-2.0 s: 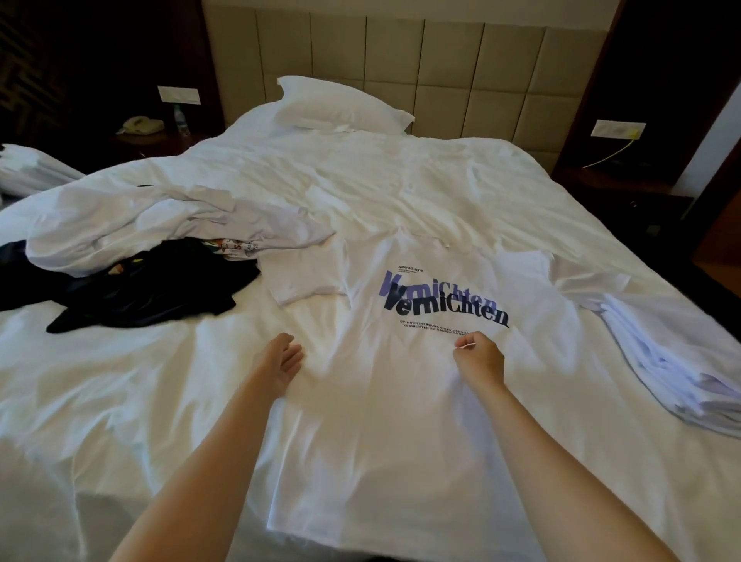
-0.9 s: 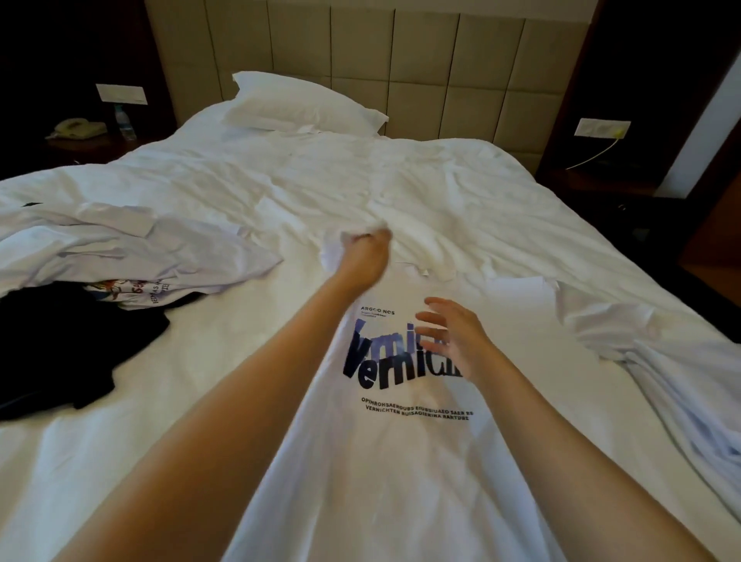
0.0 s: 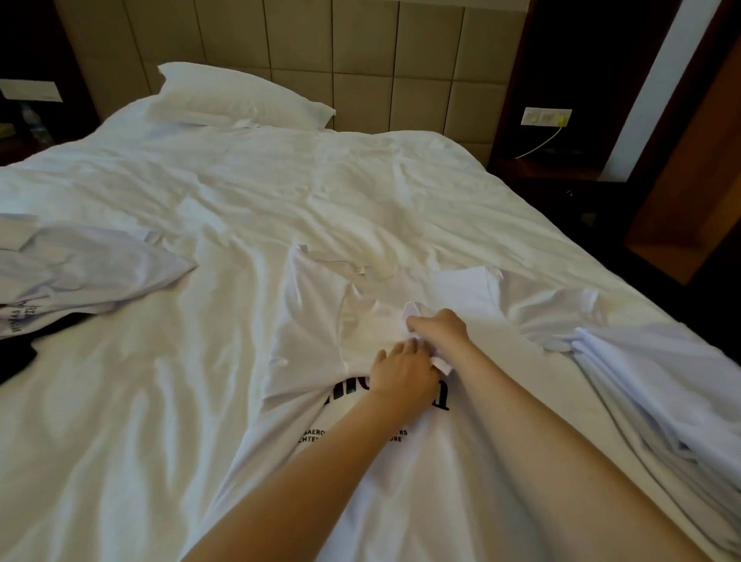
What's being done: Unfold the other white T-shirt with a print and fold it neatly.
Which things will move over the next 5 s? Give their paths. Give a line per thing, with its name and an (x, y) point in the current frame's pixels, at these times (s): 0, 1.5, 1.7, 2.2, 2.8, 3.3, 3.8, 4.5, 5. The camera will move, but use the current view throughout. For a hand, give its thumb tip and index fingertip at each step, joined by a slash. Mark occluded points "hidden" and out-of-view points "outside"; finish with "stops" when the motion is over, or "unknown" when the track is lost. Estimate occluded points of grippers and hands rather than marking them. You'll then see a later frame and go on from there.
white T-shirt with blue and black lettering: (399, 446) (422, 423) (423, 416) (458, 397) (417, 395) (425, 392) (380, 371) (371, 378) (398, 398)
left hand: (429, 361)/(426, 341) (420, 270)/(411, 271) (449, 266)/(441, 271) (499, 265)/(487, 255) (387, 262)/(331, 262) (382, 282)/(365, 292) (323, 247)/(307, 253) (312, 251)/(287, 226) (483, 343)/(492, 298)
right hand: (407, 320)/(421, 327) (535, 285)/(537, 282) (566, 265)/(569, 260) (596, 269)/(596, 282) (574, 296)/(608, 267) (465, 281)/(470, 284) (422, 259)/(426, 255) (455, 274)/(475, 261) (507, 289)/(513, 296)

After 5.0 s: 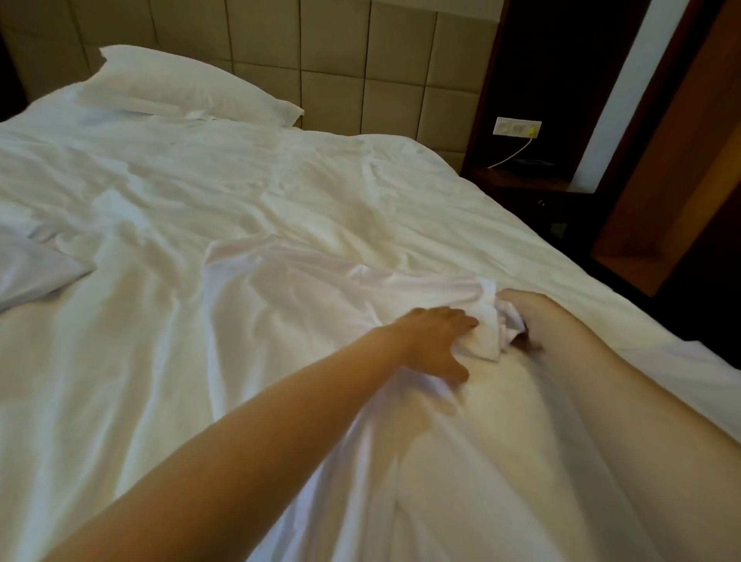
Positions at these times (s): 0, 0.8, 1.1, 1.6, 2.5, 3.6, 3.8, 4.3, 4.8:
white T-shirt with blue and black lettering: (359, 440) (323, 406) (377, 471) (359, 528) outside outside outside outside outside
left hand: (466, 368)/(475, 311) (524, 349)/(497, 325) (500, 333)/(475, 310) (380, 416)/(347, 348) unknown
right hand: (491, 301)/(497, 308) (501, 315)/(495, 328) (518, 328)/(525, 326) (451, 426)/(449, 402) outside outside outside unknown

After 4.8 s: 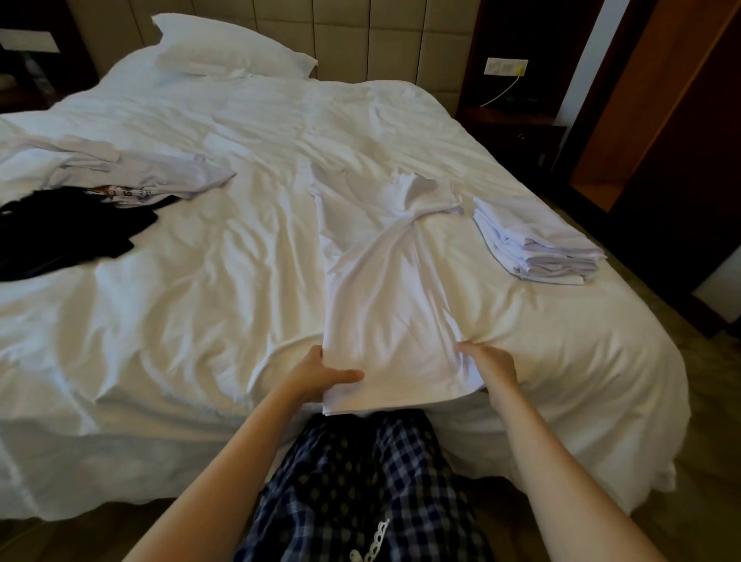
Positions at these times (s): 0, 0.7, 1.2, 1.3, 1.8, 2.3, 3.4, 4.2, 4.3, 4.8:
white T-shirt with blue and black lettering: (382, 290) (382, 287) (386, 285) (387, 287) (396, 296) (398, 282) (389, 278) (386, 285) (386, 284) (378, 288)
left hand: (370, 374)/(333, 351) (330, 291)/(309, 279) (378, 242)/(374, 238) (398, 238)/(394, 241) (419, 259)/(408, 263) (421, 249)/(421, 253) (423, 280)/(430, 280) (361, 308)/(355, 287) (343, 308)/(326, 293) (323, 319)/(325, 341)
right hand: (458, 348)/(462, 356) (442, 301)/(444, 300) (434, 251)/(433, 256) (434, 247)/(431, 248) (418, 241)/(417, 244) (414, 232)/(418, 246) (452, 316)/(448, 324) (443, 337)/(456, 342) (437, 340)/(449, 347) (431, 348)/(440, 355)

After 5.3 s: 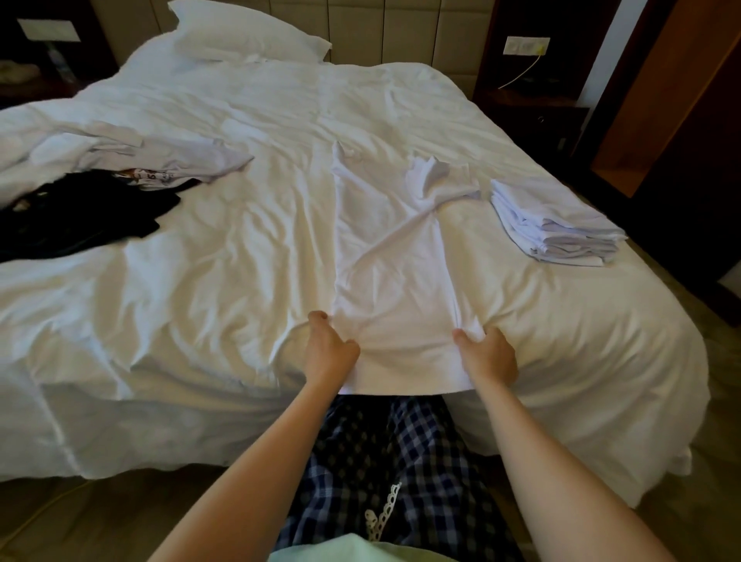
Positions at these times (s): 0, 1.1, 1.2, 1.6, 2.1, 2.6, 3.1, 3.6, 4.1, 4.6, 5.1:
white T-shirt with blue and black lettering: (391, 272) (395, 259) (394, 258) (392, 249) (387, 245) (386, 252) (388, 238) (389, 272) (389, 262) (388, 261) (390, 256)
left hand: (347, 341)/(326, 317) (391, 216)/(385, 197) (395, 213)/(390, 197) (390, 205)/(387, 189) (353, 160)/(357, 172) (356, 162)/(339, 169) (356, 168)/(354, 157) (319, 207)/(344, 195) (356, 200)/(353, 187) (356, 212)/(350, 212) (363, 268)/(351, 256)
right hand: (458, 328)/(479, 339) (437, 212)/(442, 223) (436, 205)/(436, 218) (441, 177)/(438, 174) (374, 203)/(377, 183) (395, 180)/(403, 189) (414, 176)/(417, 162) (431, 208)/(433, 217) (416, 211)/(424, 208) (416, 211)/(419, 217) (431, 268)/(449, 262)

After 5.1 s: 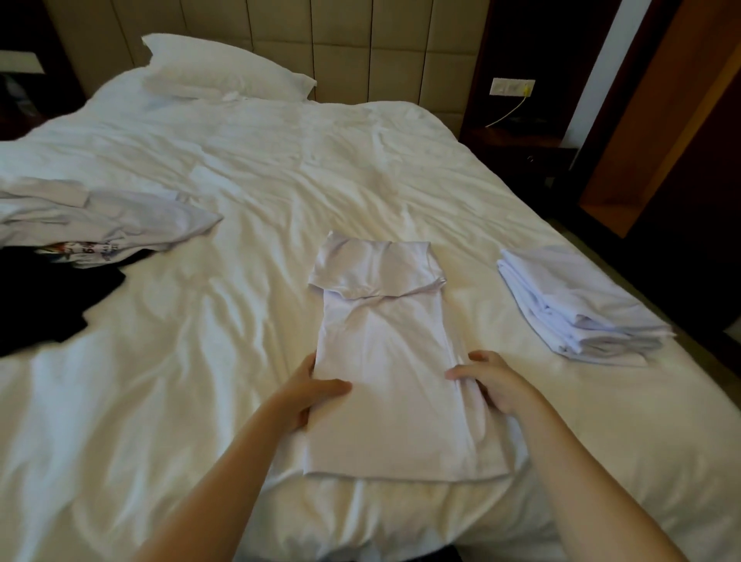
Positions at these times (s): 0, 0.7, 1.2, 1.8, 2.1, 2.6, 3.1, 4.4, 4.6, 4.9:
white T-shirt with blue and black lettering: (388, 359) (386, 358) (381, 336) (384, 320) (386, 317) (386, 326) (388, 333) (392, 342) stops
left hand: (355, 389)/(339, 356) (295, 436)/(346, 424) (317, 398)/(335, 387) (327, 336)/(323, 349) (332, 334)/(302, 323) (329, 260)/(305, 249) (355, 259)/(332, 260) (380, 322)/(379, 293) (370, 346)/(350, 317) (335, 340)/(301, 323)
right hand: (441, 376)/(460, 361) (498, 448)/(452, 423) (457, 390)/(453, 373) (450, 348)/(466, 369) (448, 343)/(462, 342) (422, 267)/(436, 277) (414, 270)/(418, 265) (403, 306)/(406, 283) (423, 340)/(434, 317) (438, 342)/(473, 331)

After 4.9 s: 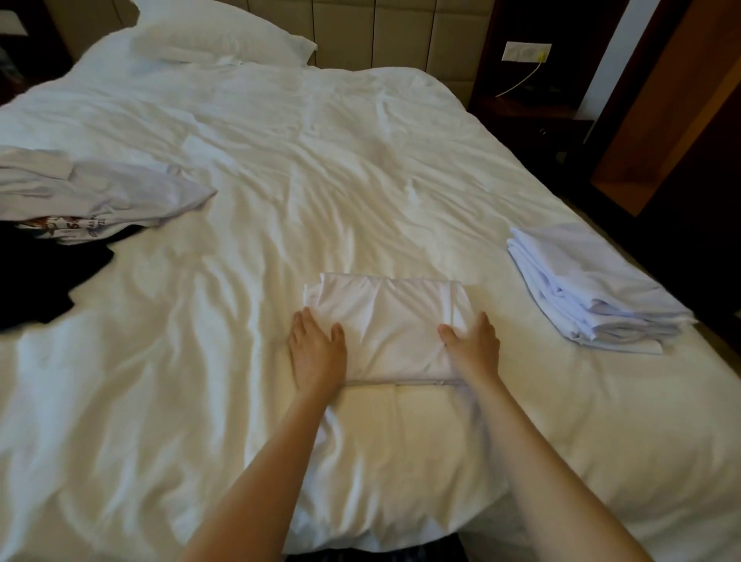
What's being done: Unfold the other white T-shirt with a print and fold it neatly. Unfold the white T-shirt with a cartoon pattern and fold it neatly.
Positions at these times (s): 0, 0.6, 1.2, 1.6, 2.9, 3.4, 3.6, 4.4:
white T-shirt with blue and black lettering: (391, 330) (393, 334) (577, 242) (590, 276) (560, 251) (560, 251) (560, 251) hidden
left hand: (334, 323)/(298, 305) (372, 356)/(377, 347) (545, 222)/(542, 220) (561, 250)/(552, 251) (339, 231)/(327, 195) (175, 252)/(161, 225) (142, 274)/(127, 252) (104, 234)/(91, 215)
right hand: (442, 326)/(479, 315) (440, 341)/(443, 345) (632, 255)/(656, 239) (612, 284)/(624, 295) (402, 257)/(400, 222) (254, 257)/(251, 228) (222, 283)/(218, 257) (205, 289)/(195, 280)

